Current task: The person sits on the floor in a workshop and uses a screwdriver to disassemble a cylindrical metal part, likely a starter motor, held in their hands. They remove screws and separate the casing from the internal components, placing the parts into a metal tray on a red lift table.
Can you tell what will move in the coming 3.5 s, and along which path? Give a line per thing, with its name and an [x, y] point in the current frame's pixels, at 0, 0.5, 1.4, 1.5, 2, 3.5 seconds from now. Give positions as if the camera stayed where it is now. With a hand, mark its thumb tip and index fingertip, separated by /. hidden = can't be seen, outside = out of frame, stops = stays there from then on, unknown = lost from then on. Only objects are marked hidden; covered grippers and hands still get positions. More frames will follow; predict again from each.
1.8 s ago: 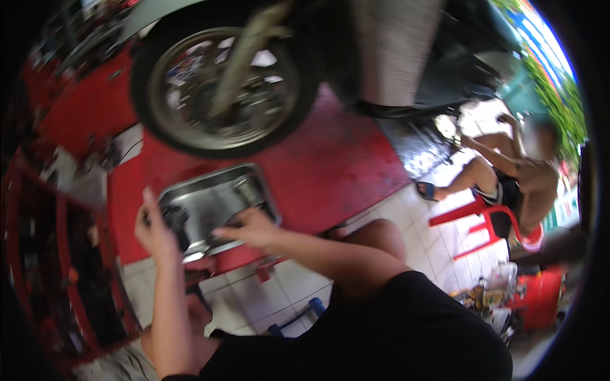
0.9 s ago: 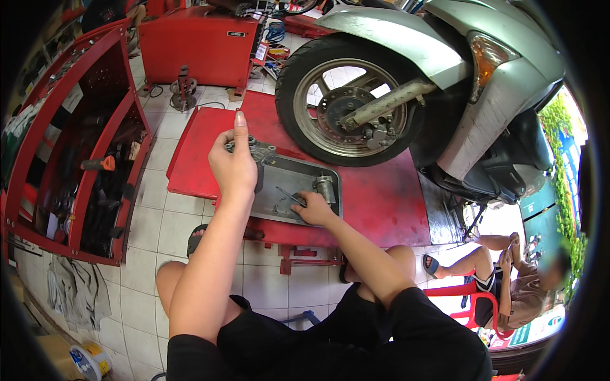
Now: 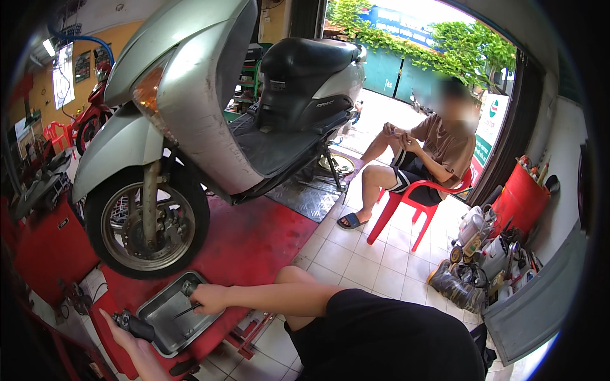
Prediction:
dark cylindrical starter motor casing: [139, 328] [165, 331] [181, 314] [181, 314] [159, 300] [167, 307]
silver starter motor end cap: [122, 319] [148, 321] [164, 308] [165, 308] [146, 291] [150, 299]
thin black screwdriver: [189, 311] [219, 298] hidden hidden hidden [180, 297]
left hand: [101, 309]/[117, 312] [130, 313]/[146, 313] [143, 306]/[164, 303] [147, 304]/[164, 300] [131, 296]/[146, 292] [140, 297]/[147, 297]
right hand: [197, 313]/[199, 305] [223, 301]/[228, 292] [191, 321]/[202, 316] [188, 322]/[199, 315] [160, 302]/[180, 309] [172, 311]/[189, 317]

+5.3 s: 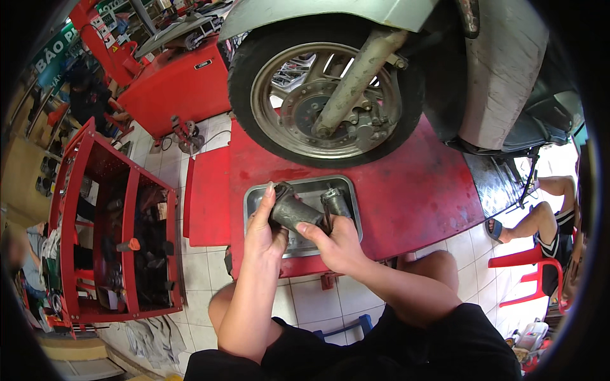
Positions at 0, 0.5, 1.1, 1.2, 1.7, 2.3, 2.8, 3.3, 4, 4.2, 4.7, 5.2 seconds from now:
dark cylindrical starter motor casing: [298, 215] [322, 227] [327, 230] [327, 226] [302, 224] [306, 228] [311, 223] [245, 209] [226, 191] [208, 194] [198, 202] [319, 223]
silver starter motor end cap: [281, 193] [289, 212] [304, 207] [308, 204] [322, 220] [325, 226] [332, 222] [397, 193] [290, 231] [274, 228] [267, 238] [266, 240]
motor armature with shaft: hidden hidden [237, 219] [251, 214] [304, 235] [334, 232] [359, 230] [258, 210] [184, 204] [158, 208] [136, 221] [311, 252]
thin black screwdriver: [327, 215] [350, 232] [364, 224] [363, 214] [354, 235] [335, 231] [352, 218] [414, 187] [280, 219] [294, 224] [329, 219] [381, 212]
left hand: [267, 188]/[278, 188] [306, 235]/[293, 179] [321, 239]/[320, 191] [329, 231]/[329, 198] [310, 234]/[300, 200] [304, 237]/[304, 206] [309, 226]/[310, 201] [257, 209]/[248, 196] [236, 172]/[230, 175] [214, 173]/[213, 178] [202, 181]/[204, 182] [333, 232]/[318, 207]
right hand: [301, 228]/[313, 237] [322, 249]/[324, 237] [347, 231]/[330, 245] [352, 221]/[334, 248] [333, 245]/[340, 206] [311, 263]/[331, 201] [319, 253]/[339, 203] [372, 219]/[381, 193] [291, 248]/[298, 215] [276, 246]/[287, 219] [269, 243]/[280, 223] [353, 225]/[363, 219]

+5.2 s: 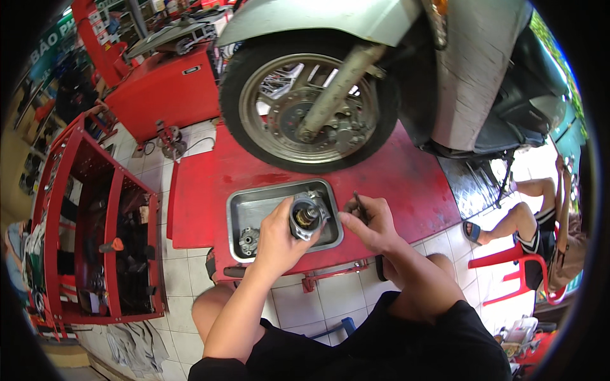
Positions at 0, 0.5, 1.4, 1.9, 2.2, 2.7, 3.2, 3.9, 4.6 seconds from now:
dark cylindrical starter motor casing: [303, 219] [330, 235] [234, 224] [200, 207] [178, 212] [169, 219] [182, 221] [237, 219] [270, 208]
motor armature with shaft: [308, 215] [354, 224] [357, 215] [270, 236] [228, 222] [219, 227] [220, 229] hidden hidden
thin black screwdriver: [361, 209] [343, 249] [409, 201] [323, 216] [285, 204] [281, 209] [267, 206] [334, 223] [359, 239]
left hand: [317, 228]/[302, 204] [328, 245]/[330, 217] [257, 238]/[248, 219] [228, 204]/[219, 196] [207, 200]/[201, 199] [196, 204]/[192, 205] [210, 211]/[202, 209] [251, 222]/[234, 212] [271, 220]/[248, 201]
right hand: [336, 220]/[344, 216] [329, 243]/[349, 237] [394, 198]/[393, 213] [304, 207]/[313, 219] [268, 190]/[276, 203] [260, 205]/[266, 211] [263, 217]/[276, 216] [332, 237]/[335, 235] [351, 251]/[351, 248]

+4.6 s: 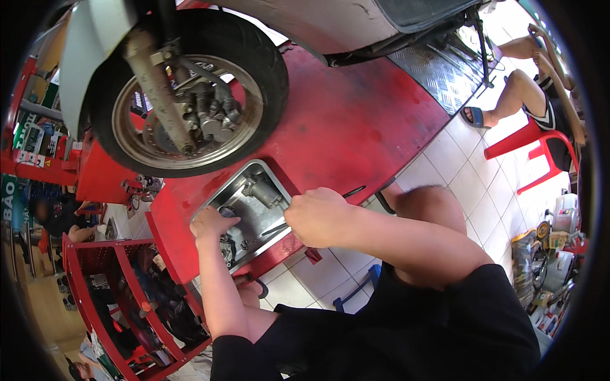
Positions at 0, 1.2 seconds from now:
thin black screwdriver: [313, 211] [361, 254]
left hand: [238, 221]/[212, 215] [287, 270]/[277, 240]
right hand: [307, 230]/[309, 226] [335, 298]/[337, 294]

